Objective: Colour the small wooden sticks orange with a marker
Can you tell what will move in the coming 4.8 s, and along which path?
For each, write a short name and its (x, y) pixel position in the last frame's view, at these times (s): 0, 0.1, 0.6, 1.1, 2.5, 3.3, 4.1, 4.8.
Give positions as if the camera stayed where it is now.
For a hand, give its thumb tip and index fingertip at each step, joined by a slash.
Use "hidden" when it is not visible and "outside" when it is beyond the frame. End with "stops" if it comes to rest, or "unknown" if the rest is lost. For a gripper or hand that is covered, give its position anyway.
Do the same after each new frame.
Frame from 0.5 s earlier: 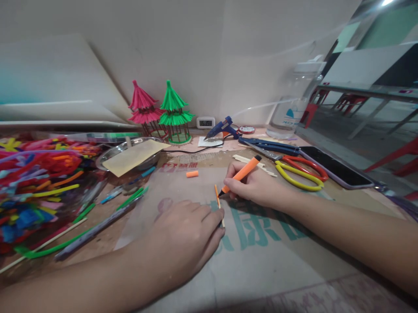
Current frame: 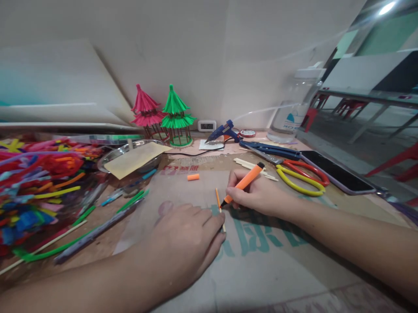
orange marker: (243, 184) (243, 185) (243, 182) (243, 178) (242, 179) (239, 175) stops
right hand: (225, 192)/(234, 193) (225, 194)/(233, 195) (225, 192)/(233, 193) (225, 184)/(232, 187) (223, 190)/(231, 190) (222, 181)/(229, 183) stops

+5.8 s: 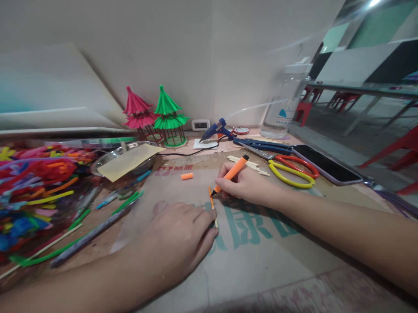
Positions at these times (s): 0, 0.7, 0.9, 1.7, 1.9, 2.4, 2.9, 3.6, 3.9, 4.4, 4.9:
orange marker: (231, 174) (232, 179) (238, 169) (241, 176) (241, 171) (241, 170) (239, 184) (239, 200) (241, 184) stops
small wooden stick, partly orange: (213, 207) (214, 207) (215, 210) (217, 216) (216, 215) (217, 213) (215, 215) stops
left hand: (213, 230)/(210, 228) (214, 229)/(213, 219) (205, 204)/(209, 186) (208, 204)/(214, 203) (207, 205)/(215, 202) (208, 203)/(213, 202) (206, 204)/(212, 206) (207, 205)/(213, 208) (206, 205)/(213, 205) (206, 205)/(213, 206) (205, 204)/(216, 197)
right hand: (215, 183)/(222, 183) (215, 192)/(224, 190) (220, 173)/(229, 177) (222, 183)/(226, 189) (223, 177)/(226, 183) (221, 176)/(224, 183) (218, 194)/(223, 199) (219, 220)/(227, 223) (220, 199)/(227, 203) (216, 202)/(223, 204) (217, 195)/(224, 200)

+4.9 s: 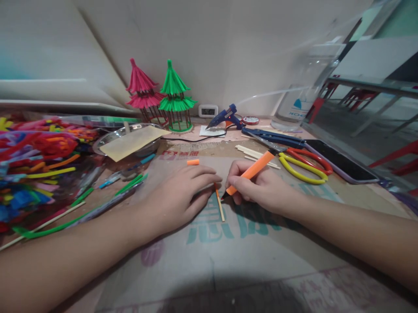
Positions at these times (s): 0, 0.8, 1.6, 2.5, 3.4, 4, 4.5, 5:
orange marker: (250, 173) (249, 180) (249, 183) (250, 179) (251, 187) (248, 172) stops
left hand: (211, 191)/(223, 185) (212, 193)/(223, 193) (213, 194)/(224, 193) (212, 194)/(221, 194) stops
right hand: (225, 182)/(233, 188) (226, 196)/(233, 200) (226, 200)/(233, 203) (228, 195)/(232, 199) (228, 206)/(236, 210) (224, 183)/(230, 189) (224, 185)/(230, 191) (224, 186)/(231, 193)

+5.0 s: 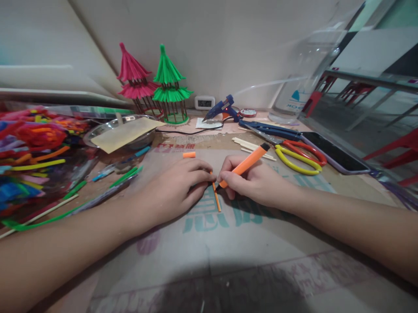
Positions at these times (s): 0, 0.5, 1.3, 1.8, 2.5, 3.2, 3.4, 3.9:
orange marker: (243, 166) (244, 169) (244, 178) (238, 181) (248, 167) (242, 169) stops
right hand: (219, 177)/(226, 184) (219, 182)/(226, 188) (222, 198)/(230, 200) (219, 198)/(225, 199) (217, 182)/(222, 179) (216, 185)/(228, 186) (214, 178)/(224, 180) (214, 183)/(225, 184)

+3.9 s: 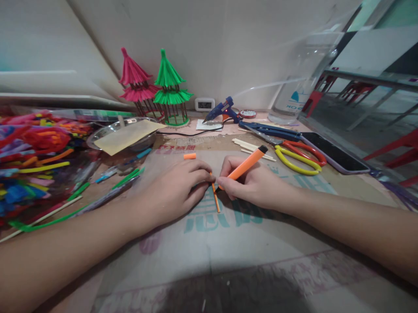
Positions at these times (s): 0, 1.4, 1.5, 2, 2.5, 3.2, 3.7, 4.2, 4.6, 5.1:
orange marker: (242, 168) (242, 179) (244, 175) (245, 164) (242, 170) (241, 174) (242, 177) (244, 175) (243, 178) (241, 166)
right hand: (214, 184)/(226, 184) (218, 202)/(229, 198) (219, 199)/(230, 195) (218, 176)/(224, 180) (217, 191)/(225, 192) (217, 196)/(225, 197) (218, 200)/(226, 201) (218, 199)/(228, 201) (219, 201)/(229, 203) (215, 182)/(223, 184)

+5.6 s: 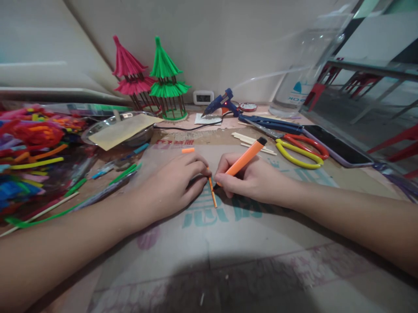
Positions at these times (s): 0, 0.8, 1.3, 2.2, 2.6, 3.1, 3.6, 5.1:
orange marker: (241, 162) (239, 165) (239, 165) (240, 172) (239, 173) (240, 169) (246, 161) (243, 162)
right hand: (213, 180)/(223, 184) (213, 186)/(222, 187) (214, 187)/(224, 189) (215, 196)/(225, 197) (215, 198)/(225, 199) (216, 193)/(225, 194) (215, 178)/(219, 181) (211, 174)/(218, 182)

